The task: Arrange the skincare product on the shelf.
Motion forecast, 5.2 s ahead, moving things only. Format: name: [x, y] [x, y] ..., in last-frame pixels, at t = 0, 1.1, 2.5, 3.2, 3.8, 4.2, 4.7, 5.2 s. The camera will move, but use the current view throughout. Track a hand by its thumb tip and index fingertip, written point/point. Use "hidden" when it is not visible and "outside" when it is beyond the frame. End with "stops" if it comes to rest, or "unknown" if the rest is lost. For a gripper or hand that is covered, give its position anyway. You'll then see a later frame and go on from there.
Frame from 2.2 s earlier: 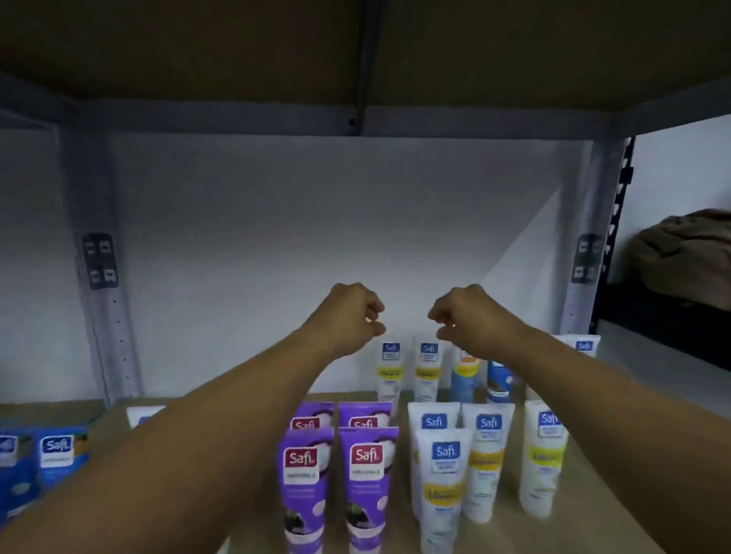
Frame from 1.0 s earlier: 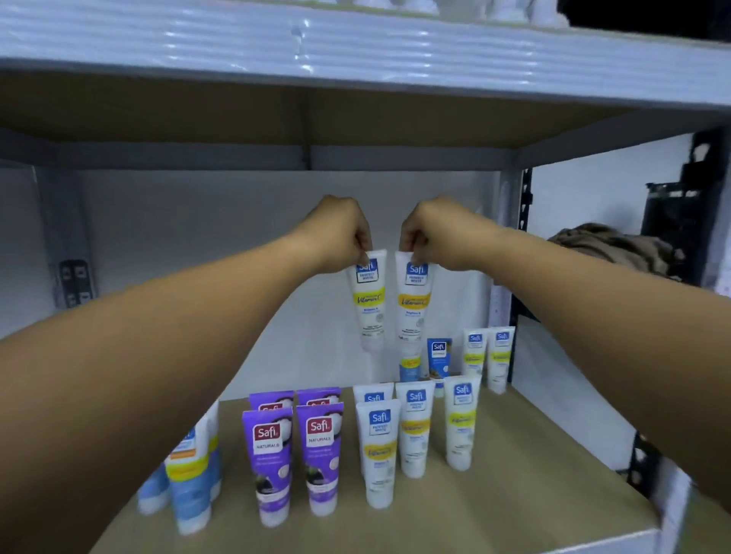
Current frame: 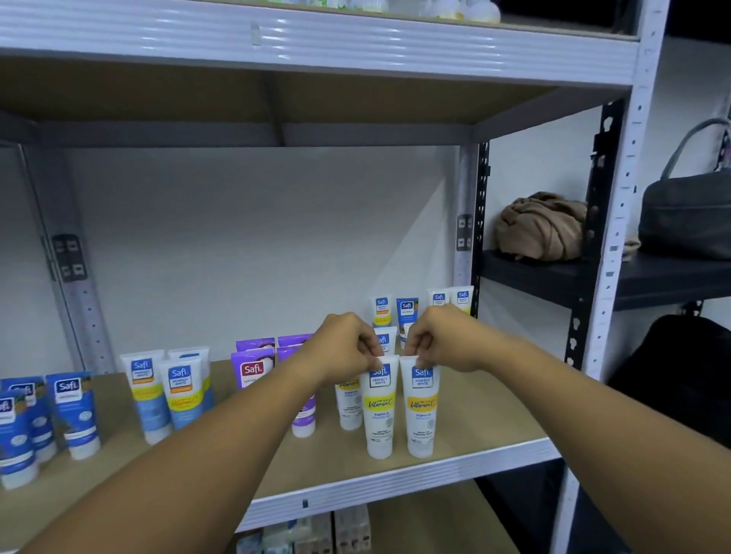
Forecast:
white Safi tube with lemon-yellow band: [379, 406] [355, 404] [353, 403] [411, 398] [457, 363] [456, 356] stops
white Safi tube with orange-yellow band: [420, 406] [399, 389] [388, 379] stops
left hand: [380, 364]/[382, 357] [361, 449]/[357, 424] [359, 447]/[352, 419] [414, 443]/[413, 414] [462, 396]/[459, 385] [462, 387]/[457, 378] stops
right hand: [419, 365]/[409, 356] [394, 432]/[403, 404] [380, 413]/[390, 390] [452, 449]/[443, 416] [495, 446]/[479, 413] stops

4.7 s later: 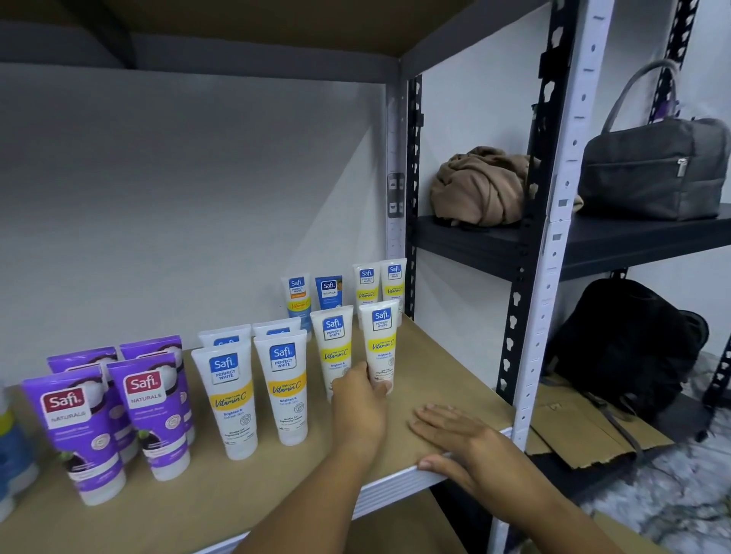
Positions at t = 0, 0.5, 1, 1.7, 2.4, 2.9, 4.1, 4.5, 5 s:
light blue and white Safi tube: [298, 304] [298, 304] [298, 304] [298, 304] [268, 254] [141, 313] [127, 466] [121, 469] outside
dark blue Safi tube: [330, 297] [330, 297] [330, 297] [330, 297] [311, 246] [213, 295] [180, 473] [150, 479] outside
left hand: [388, 381]/[380, 366] [386, 377]/[379, 367] [369, 366]/[375, 359] [301, 275]/[297, 258] [266, 218]/[268, 207] [136, 246]/[147, 230] [133, 501]/[126, 456] [130, 521]/[123, 472] outside
right hand: [419, 461]/[407, 416] [420, 461]/[407, 415] [403, 382]/[398, 377] [330, 279]/[324, 265] [320, 211]/[311, 210] [235, 224]/[222, 225] [199, 480]/[211, 436] [170, 517]/[182, 464] outside

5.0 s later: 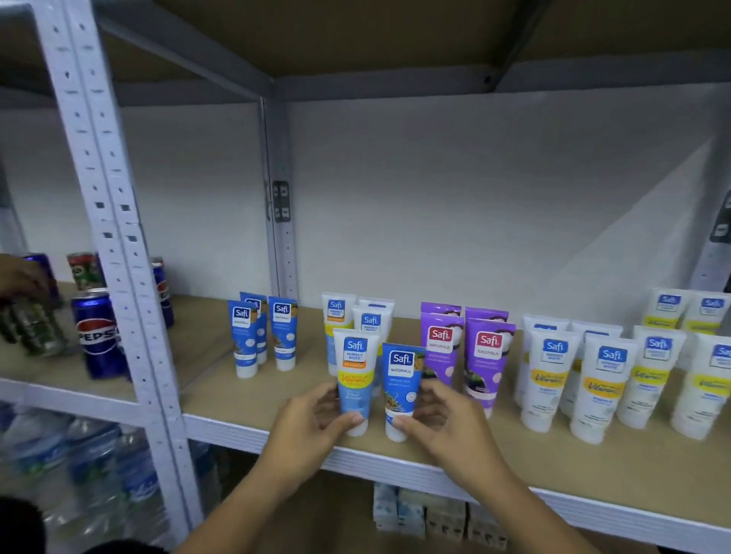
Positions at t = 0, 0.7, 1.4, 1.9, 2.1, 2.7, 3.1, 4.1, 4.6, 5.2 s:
light blue and white Safi tube: [355, 382] [237, 360] [237, 357] [238, 357] [237, 357] [261, 360] [313, 355] [333, 346] stops
dark blue Safi tube: [401, 391] [296, 359] [275, 344] stops
left hand: [364, 419]/[354, 385] [242, 398]/[230, 371] [239, 393]/[229, 363] [239, 392]/[228, 360] [240, 391]/[227, 360] [263, 396]/[255, 364] [317, 389]/[315, 362] [334, 373]/[333, 354] [325, 368]/[318, 351] [578, 264]/[573, 250]
right hand: [393, 423]/[402, 394] [290, 388]/[304, 372] [268, 367]/[282, 356] [268, 366]/[283, 353] [269, 366]/[282, 353] [285, 416]/[297, 392] [321, 444]/[319, 403] [324, 442]/[321, 403] [340, 422]/[344, 411] [612, 283]/[609, 277]

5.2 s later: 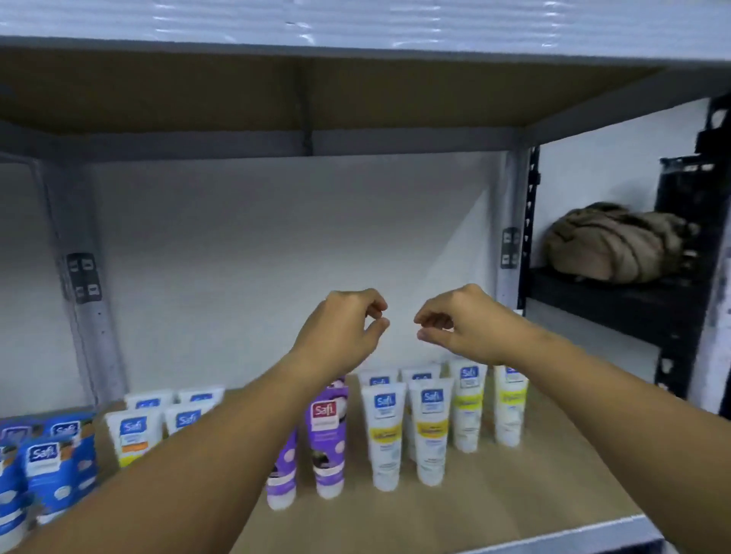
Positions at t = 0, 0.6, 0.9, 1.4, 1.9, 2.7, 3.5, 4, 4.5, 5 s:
white Safi tube with lemon-yellow band: [479, 341] [479, 341] [483, 341] [502, 287] [484, 392] [430, 467] [426, 464] [449, 458] stops
white Safi tube with lemon-yellow band: [505, 339] [505, 339] [510, 338] [536, 283] [537, 380] [471, 465] [479, 462] [490, 434] [481, 423] [481, 423]
left hand: [388, 318]/[385, 304] [486, 319]/[479, 304] [482, 318]/[482, 311] [493, 252]/[498, 247] [478, 340]/[481, 333] [428, 425]/[431, 404] [446, 517]/[432, 479] [468, 515]/[455, 473] [470, 511]/[457, 472] [472, 506]/[458, 468]
right hand: [417, 332]/[417, 324] [510, 314]/[500, 301] [514, 315]/[505, 308] [540, 251]/[529, 240] [538, 338]/[526, 322] [465, 428]/[456, 405] [473, 513]/[478, 463] [481, 478]/[488, 441] [473, 465]/[485, 435] [475, 464]/[484, 434]

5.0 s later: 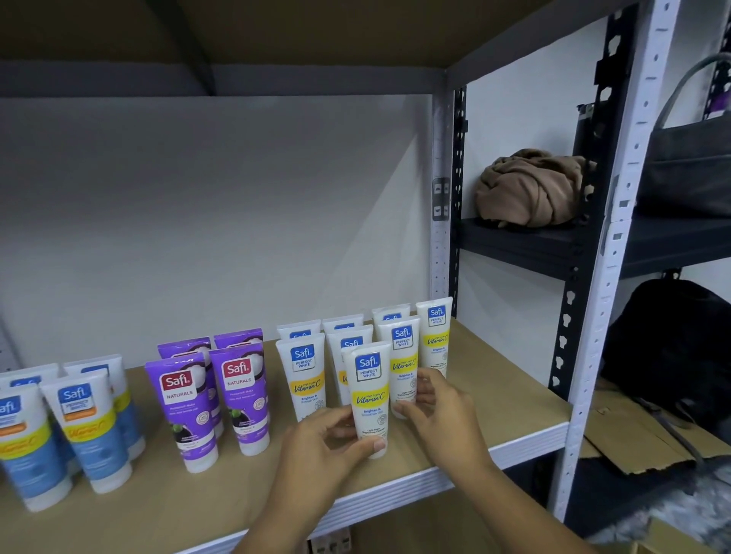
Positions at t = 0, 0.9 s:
white Safi tube with lemon-yellow band: [369, 399] [457, 370]
left hand: [386, 442]/[374, 409] [470, 404]/[462, 389]
right hand: [397, 405]/[406, 377] [498, 448]/[484, 403]

